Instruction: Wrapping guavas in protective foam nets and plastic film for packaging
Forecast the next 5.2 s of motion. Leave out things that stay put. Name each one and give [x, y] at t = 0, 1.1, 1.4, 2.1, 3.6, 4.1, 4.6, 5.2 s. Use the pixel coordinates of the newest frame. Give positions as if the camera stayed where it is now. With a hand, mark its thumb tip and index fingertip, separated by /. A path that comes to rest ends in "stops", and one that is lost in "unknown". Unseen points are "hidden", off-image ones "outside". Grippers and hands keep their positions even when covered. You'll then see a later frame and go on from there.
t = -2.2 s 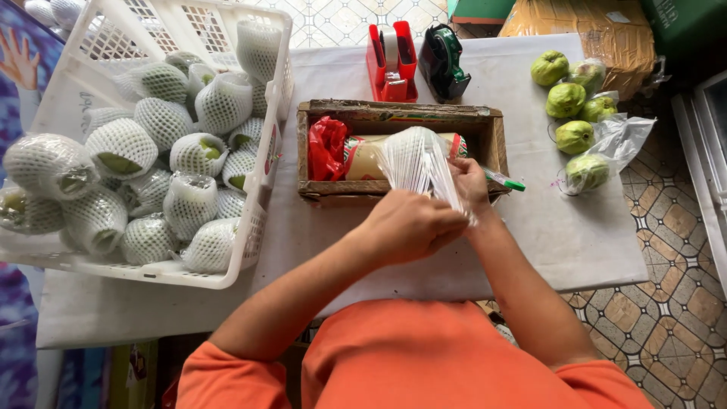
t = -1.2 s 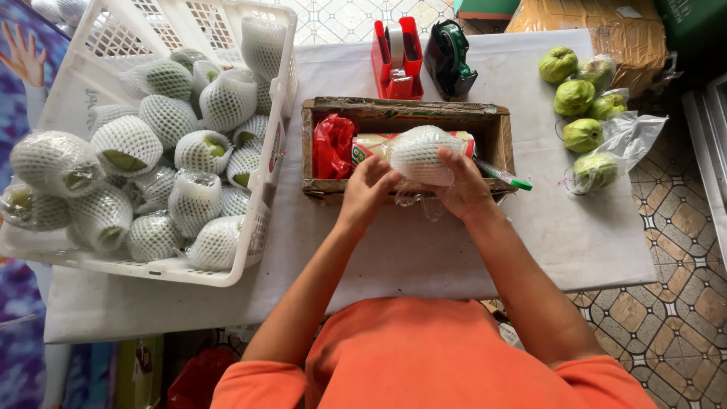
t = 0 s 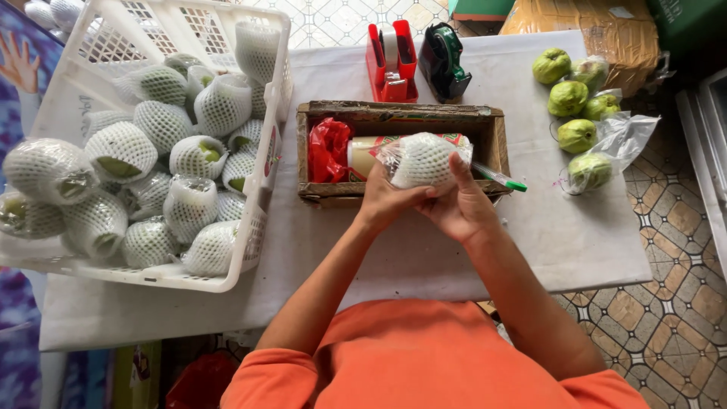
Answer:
guava in white foam net: [423, 161] [424, 182] [421, 182] [420, 190] [416, 211] [415, 209] [416, 213] [416, 222]
green-handled knife: [501, 180] [501, 180] [501, 180] [501, 180] [501, 180] [501, 180] [501, 180] [487, 165]
left hand: [432, 187]/[410, 148] [428, 171]/[417, 158] [430, 181]/[417, 161] [437, 217]/[405, 182] [418, 197]/[402, 194] [418, 196]/[404, 193] [418, 202]/[402, 197] [416, 216]/[407, 205]
right hand: [454, 149]/[428, 157] [422, 191]/[423, 169] [425, 196]/[429, 176] [426, 197]/[423, 190] [567, 159]/[577, 155] unknown

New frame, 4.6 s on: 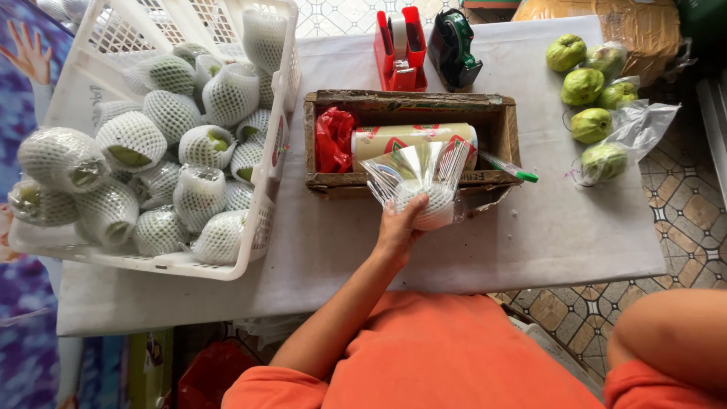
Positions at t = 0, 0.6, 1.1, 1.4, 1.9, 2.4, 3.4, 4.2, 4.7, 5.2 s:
guava in white foam net: [426, 206] [426, 214] [427, 219] [424, 218] [422, 224] [413, 256] [443, 202] [440, 215] [429, 219] [420, 221]
green-handled knife: [511, 169] [499, 156] [444, 165] [410, 172] [498, 172] [568, 145] [510, 172] stops
left hand: [428, 194]/[411, 189] [426, 209]/[417, 198] [425, 210]/[417, 205] [426, 205]/[412, 204] [421, 220]/[402, 207] [416, 270]/[394, 237] [448, 219]/[402, 178] [400, 188]/[401, 198] [417, 197]/[410, 196] [413, 194]/[413, 191]

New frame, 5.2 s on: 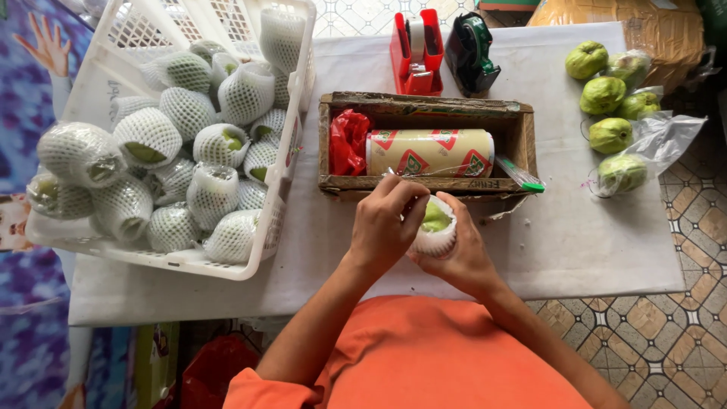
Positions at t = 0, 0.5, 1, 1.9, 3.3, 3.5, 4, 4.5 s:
guava in white foam net: [433, 226] [404, 223] [171, 197] [181, 222] stops
guava in white foam net: [148, 139] [148, 139] [148, 139] [144, 117] [457, 227] [480, 225] [498, 221] [482, 180]
left hand: [426, 198]/[427, 195] [418, 267]/[379, 177] [219, 203]/[125, 184] [179, 133]/[152, 102] [449, 224]/[457, 171] [460, 185]/[448, 168] [476, 166]/[471, 162] [472, 151]/[475, 147]
right hand: [407, 258]/[437, 191] [452, 212]/[413, 196] [452, 214]/[426, 197] [452, 228]/[434, 210] [441, 259]/[464, 200] [467, 241]/[486, 204] [485, 253]/[504, 195] [478, 208]/[481, 158]

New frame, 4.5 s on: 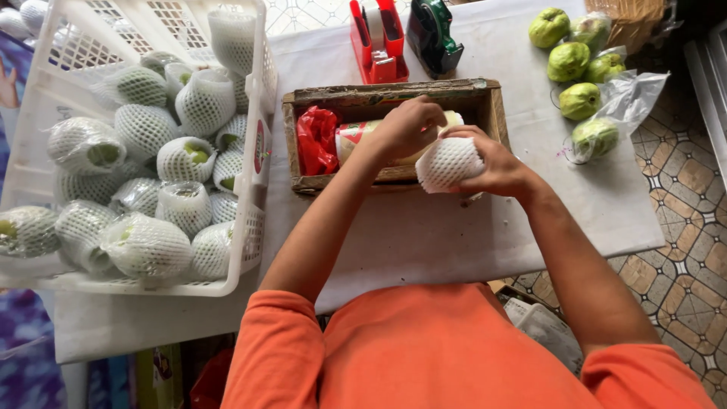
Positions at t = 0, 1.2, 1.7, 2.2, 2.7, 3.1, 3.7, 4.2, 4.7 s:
guava in white foam net: [450, 164] [485, 141] [478, 152] [412, 172] [414, 158] [408, 137] [407, 140] [412, 144] [413, 145]
left hand: [439, 135]/[442, 131] [380, 110]/[379, 111] [438, 118]/[450, 115] [448, 86]/[447, 92] [470, 105]/[466, 112] [443, 189]/[437, 189] [408, 240]/[417, 224] [417, 145]/[400, 135] [419, 143]/[394, 138]
right hand: [450, 192]/[447, 142] [482, 168]/[479, 117] [481, 178]/[470, 117] [427, 165]/[410, 150] [418, 126]/[403, 134] [470, 114]/[411, 130] [423, 129]/[413, 131] [425, 152]/[425, 126] [467, 165]/[449, 168]

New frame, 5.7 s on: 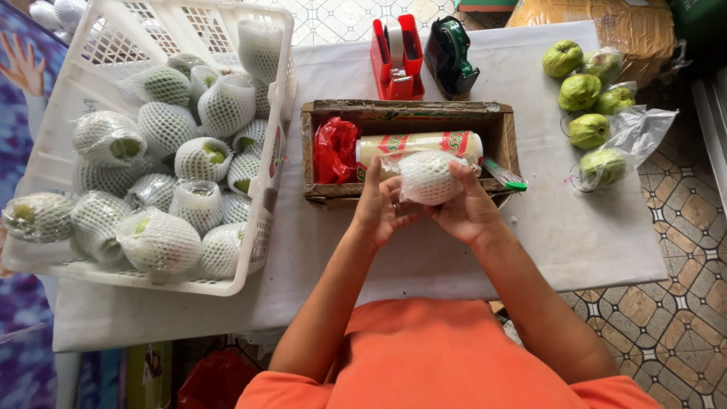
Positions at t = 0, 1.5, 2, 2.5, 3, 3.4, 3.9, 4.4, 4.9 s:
guava in white foam net: [429, 178] [429, 207] [422, 216] [427, 220] [424, 219] [419, 225] [414, 255] [416, 212] [438, 208]
green-handled knife: [505, 177] [505, 177] [489, 165] [454, 162] [420, 182] [503, 185] [543, 151] [507, 179] [507, 179]
left hand: [375, 156]/[415, 177] [424, 191]/[416, 192] [425, 204]/[409, 202] [423, 213]/[418, 208] [419, 214]/[414, 205] [415, 221]/[407, 211] [411, 256]/[397, 236] [412, 211]/[397, 195] [405, 199]/[411, 194]
right hand: [452, 160]/[431, 169] [434, 236]/[440, 193] [489, 176]/[500, 164] [484, 177]/[476, 151] [445, 188]/[431, 173] [532, 192]/[518, 175] [563, 168]/[556, 150] [476, 201]/[482, 180] [454, 216]/[438, 189]

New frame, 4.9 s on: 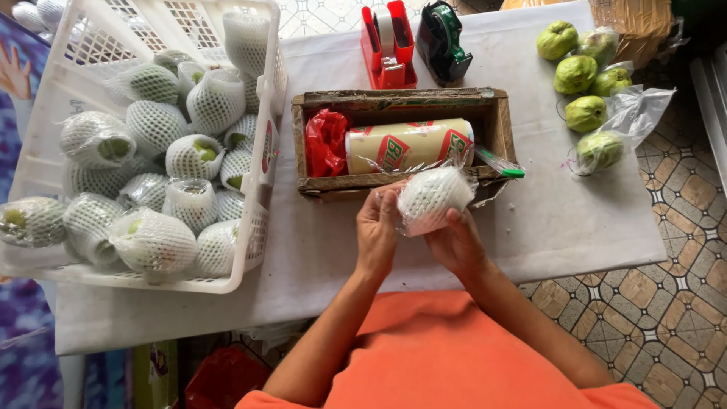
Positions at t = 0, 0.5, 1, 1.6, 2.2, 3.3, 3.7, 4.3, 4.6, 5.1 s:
guava in white foam net: [434, 200] [422, 214] [409, 236] [398, 236] [161, 183] [146, 174] stops
guava in white foam net: [216, 101] [216, 101] [216, 101] [216, 101] [216, 101] [225, 103] [207, 96] [397, 167] [427, 216] [427, 244]
left hand: [399, 192]/[405, 187] [380, 208]/[377, 178] [407, 220]/[411, 214] [400, 253]/[365, 181] [219, 199]/[134, 177] [254, 115]/[204, 73] [237, 89]/[193, 76] [387, 154]/[383, 147] [426, 224]/[412, 230] [464, 189]/[451, 173]
right hand: [449, 208]/[433, 181] [408, 247]/[427, 179] [402, 261]/[406, 202] [393, 248]/[401, 220] [420, 225]/[404, 194] [434, 230]/[421, 211] [437, 227]/[424, 211] [391, 223]/[427, 156] [418, 246]/[441, 188] [415, 264]/[429, 215]

